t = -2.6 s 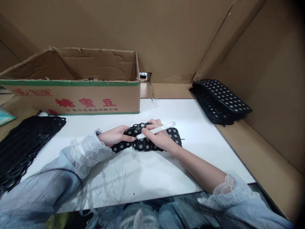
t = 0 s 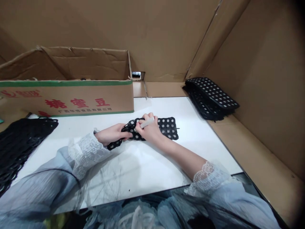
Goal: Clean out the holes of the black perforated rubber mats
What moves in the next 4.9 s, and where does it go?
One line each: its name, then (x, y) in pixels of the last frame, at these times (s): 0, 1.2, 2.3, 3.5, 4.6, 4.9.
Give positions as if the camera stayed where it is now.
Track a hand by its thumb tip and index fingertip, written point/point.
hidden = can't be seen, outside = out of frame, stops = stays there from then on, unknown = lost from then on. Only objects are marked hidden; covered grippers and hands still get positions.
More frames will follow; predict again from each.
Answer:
black perforated rubber mat: (142, 129) (140, 130) (140, 130) (133, 126) (132, 132) (132, 132)
white pen-shaped craft knife: (147, 123) (149, 127) (146, 130) (145, 138) (150, 124) (152, 122)
left hand: (133, 136)/(131, 136) (130, 136)/(132, 135) (130, 135)/(132, 133) (128, 138)/(121, 141) (120, 134)/(117, 130) (123, 135)/(126, 119)
right hand: (138, 123)/(139, 128) (140, 125)/(141, 131) (135, 129)/(137, 135) (135, 132)/(135, 136) (140, 120)/(143, 128) (141, 118)/(144, 126)

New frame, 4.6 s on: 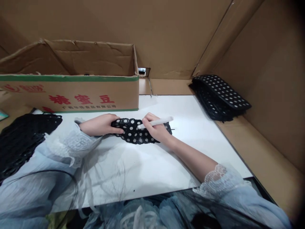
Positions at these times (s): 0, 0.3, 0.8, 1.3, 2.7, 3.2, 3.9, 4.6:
black perforated rubber mat: (137, 131) (137, 131) (141, 138) (141, 139) (142, 138) (142, 136) (142, 133) (140, 133)
white pen-shaped craft knife: (155, 123) (158, 121) (159, 121) (156, 126) (153, 127) (147, 133) (155, 129) (153, 130)
left hand: (124, 132)/(121, 128) (128, 134)/(131, 117) (137, 132)/(134, 127) (135, 128)/(132, 133) (136, 136)/(131, 134) (136, 133)/(132, 135) (135, 128)/(133, 128) (134, 138)/(130, 138)
right hand: (145, 119)/(148, 127) (147, 117)/(149, 125) (148, 117)/(151, 126) (144, 122)/(149, 132) (141, 127)/(143, 134) (137, 128)/(139, 133) (142, 127)/(145, 134) (139, 129)/(143, 137)

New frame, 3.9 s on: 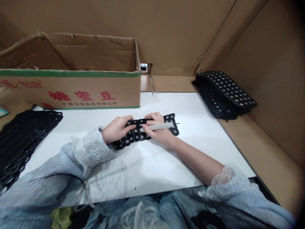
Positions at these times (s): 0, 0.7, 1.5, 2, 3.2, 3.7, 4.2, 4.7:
black perforated rubber mat: (143, 130) (141, 131) (146, 125) (150, 130) (147, 127) stops
white pen-shaped craft knife: (157, 127) (155, 128) (154, 130) (167, 123) (156, 117) (155, 113) (154, 113) (151, 114)
left hand: (136, 126)/(135, 126) (135, 135)/(132, 136) (139, 128)/(141, 126) (146, 131)/(143, 131) (141, 134)/(137, 131) (140, 132)/(139, 129) (142, 132)/(137, 131) (142, 129)/(138, 129)
right hand: (144, 125)/(146, 132) (141, 127)/(145, 134) (143, 120)/(146, 123) (153, 123)/(156, 130) (150, 121)/(152, 119) (150, 119)/(153, 112) (150, 118)/(153, 113) (148, 121)/(148, 115)

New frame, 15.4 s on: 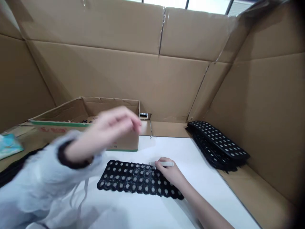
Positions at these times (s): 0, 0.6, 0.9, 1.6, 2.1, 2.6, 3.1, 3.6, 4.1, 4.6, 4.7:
left hand: (131, 140)/(134, 141) (143, 171)/(146, 162) (139, 171)/(142, 166) (137, 171)/(139, 168) (135, 173)/(137, 168) (133, 168)/(139, 164) (133, 173)/(139, 166) (137, 182)/(144, 166) (140, 168)/(142, 168) (141, 166)/(140, 169) (141, 166)/(140, 169)
right hand: (158, 161)/(157, 168) (158, 162)/(158, 169) (157, 167)/(155, 173) (156, 163)/(155, 172) (154, 163)/(155, 172) (157, 161)/(158, 170) (157, 162)/(158, 170) (158, 162)/(159, 169) (158, 161)/(159, 169) (153, 165)/(153, 169) (153, 166)/(153, 170)

